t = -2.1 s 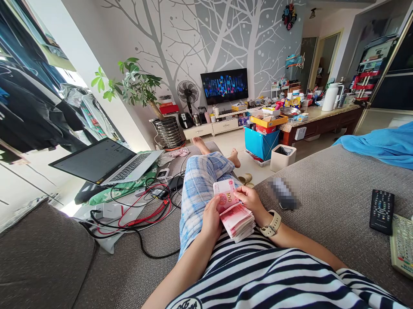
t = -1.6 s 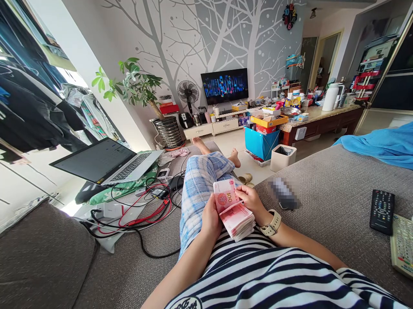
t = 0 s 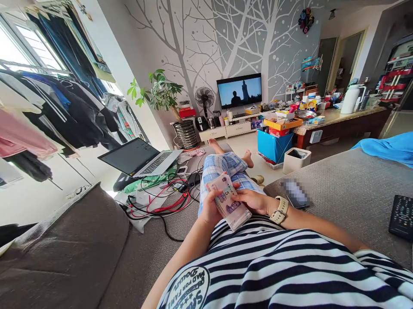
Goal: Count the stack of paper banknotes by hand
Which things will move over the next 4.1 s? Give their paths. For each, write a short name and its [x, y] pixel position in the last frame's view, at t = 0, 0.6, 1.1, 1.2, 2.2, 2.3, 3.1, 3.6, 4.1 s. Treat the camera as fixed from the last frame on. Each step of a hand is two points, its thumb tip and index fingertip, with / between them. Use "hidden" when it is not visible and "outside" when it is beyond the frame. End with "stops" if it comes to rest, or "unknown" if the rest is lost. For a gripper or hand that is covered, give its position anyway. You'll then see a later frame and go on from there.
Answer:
stack of paper banknotes: [228, 201] [223, 203] [224, 203] [224, 203] [225, 203] [225, 204] [222, 197] [244, 175] [238, 183]
left hand: [223, 191]/[226, 175] [211, 186]/[213, 173] [212, 185]/[216, 176] [212, 186]/[216, 176] [213, 186]/[217, 177] [214, 187]/[217, 177] [216, 187]/[213, 172] [233, 179]/[231, 174] [236, 189]/[239, 186]

